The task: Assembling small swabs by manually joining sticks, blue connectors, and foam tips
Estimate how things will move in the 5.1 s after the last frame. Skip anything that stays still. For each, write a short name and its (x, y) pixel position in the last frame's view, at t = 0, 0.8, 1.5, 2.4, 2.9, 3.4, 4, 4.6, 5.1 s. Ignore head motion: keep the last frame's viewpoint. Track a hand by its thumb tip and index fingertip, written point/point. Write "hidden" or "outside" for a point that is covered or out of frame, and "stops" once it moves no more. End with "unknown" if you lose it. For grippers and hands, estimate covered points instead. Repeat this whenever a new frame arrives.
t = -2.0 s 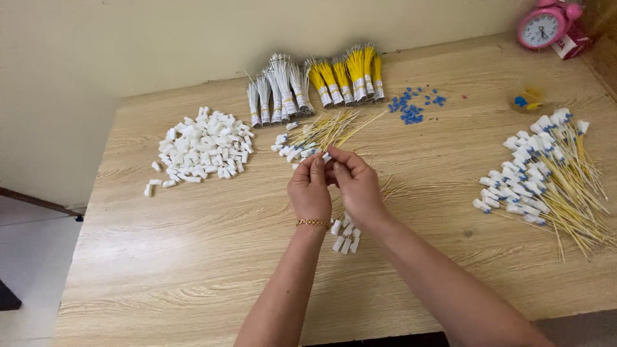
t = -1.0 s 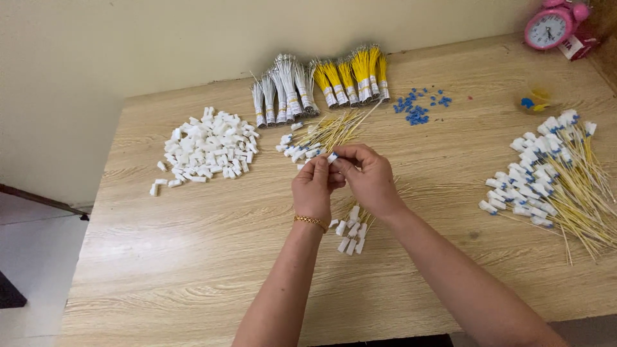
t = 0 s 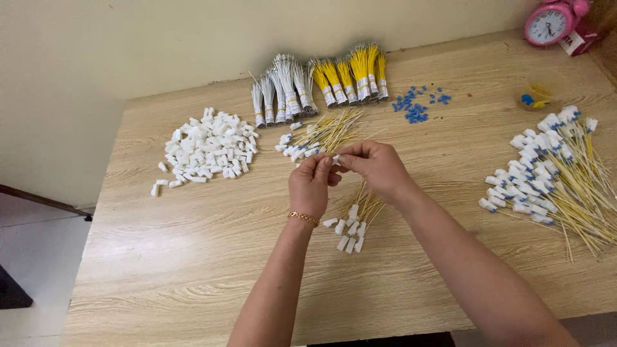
white-tipped swab with yellow stick: (336, 159) (335, 154) (323, 173) stops
white-tipped swab with yellow stick: (330, 223) (330, 223) (333, 222) (314, 167) (330, 157) (338, 158) (334, 157) stops
small blue connector: hidden hidden (411, 121) (419, 122) (345, 149) (344, 151) (339, 153) stops
left hand: (328, 160)/(333, 156) (330, 154)/(335, 151) (330, 231)/(334, 218) (316, 174)/(312, 163) (327, 160)/(326, 151) (331, 161)/(337, 153) (327, 161)/(333, 154) (324, 158)/(331, 153) (325, 156)/(332, 153)
right hand: (336, 159)/(338, 150) (343, 166)/(333, 152) (414, 129)/(412, 123) (417, 125)/(422, 124) (345, 153)/(344, 144) (338, 157)/(343, 149) (339, 154)/(339, 148) (337, 161)/(333, 150) (341, 165)/(334, 152)

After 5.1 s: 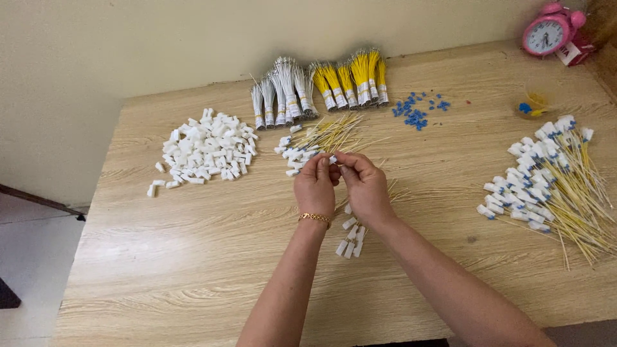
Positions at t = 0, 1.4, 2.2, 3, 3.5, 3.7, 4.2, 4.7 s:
white-tipped swab with yellow stick: hidden (320, 193) (322, 158) (331, 157) (342, 158) (341, 158) (337, 154) (335, 157)
small blue connector: hidden hidden (382, 136) (351, 158) (342, 150) (345, 152) (338, 152) (338, 154)
left hand: (325, 159)/(332, 156) (324, 203)/(325, 193) (322, 166)/(319, 151) (329, 163)/(326, 150) (340, 165)/(336, 152) (339, 165)/(335, 153) (333, 163)/(331, 154) (332, 164)/(332, 154)
right hand: (341, 169)/(334, 155) (402, 119)/(408, 119) (385, 140)/(383, 131) (353, 158)/(348, 148) (346, 155)/(345, 148) (346, 155)/(348, 150) (343, 158)/(340, 152) (350, 164)/(342, 151)

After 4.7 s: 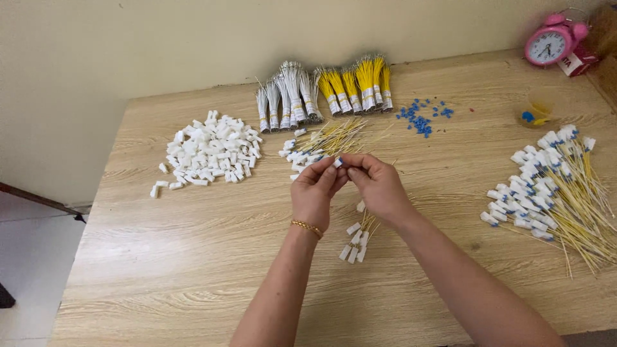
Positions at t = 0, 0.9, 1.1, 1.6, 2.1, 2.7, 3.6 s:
white-tipped swab with yellow stick: (337, 163) (315, 161) hidden hidden hidden hidden hidden
white-tipped swab with yellow stick: (362, 205) (362, 205) (362, 205) (358, 196) (308, 167) (327, 170) (346, 164)
small blue connector: hidden hidden hidden hidden (386, 134) (344, 168) (348, 158)
left hand: (333, 169)/(333, 160) (314, 167)/(314, 159) (321, 175)/(314, 153) (360, 212)/(357, 201) (313, 167)/(307, 160) (332, 169)/(327, 155) (342, 169)/(342, 162)
right hand: (351, 170)/(343, 157) (379, 149)/(370, 135) (409, 129)/(409, 128) (404, 127)/(410, 131) (388, 139)/(387, 132) (346, 163)/(351, 156) (351, 158)/(347, 169)

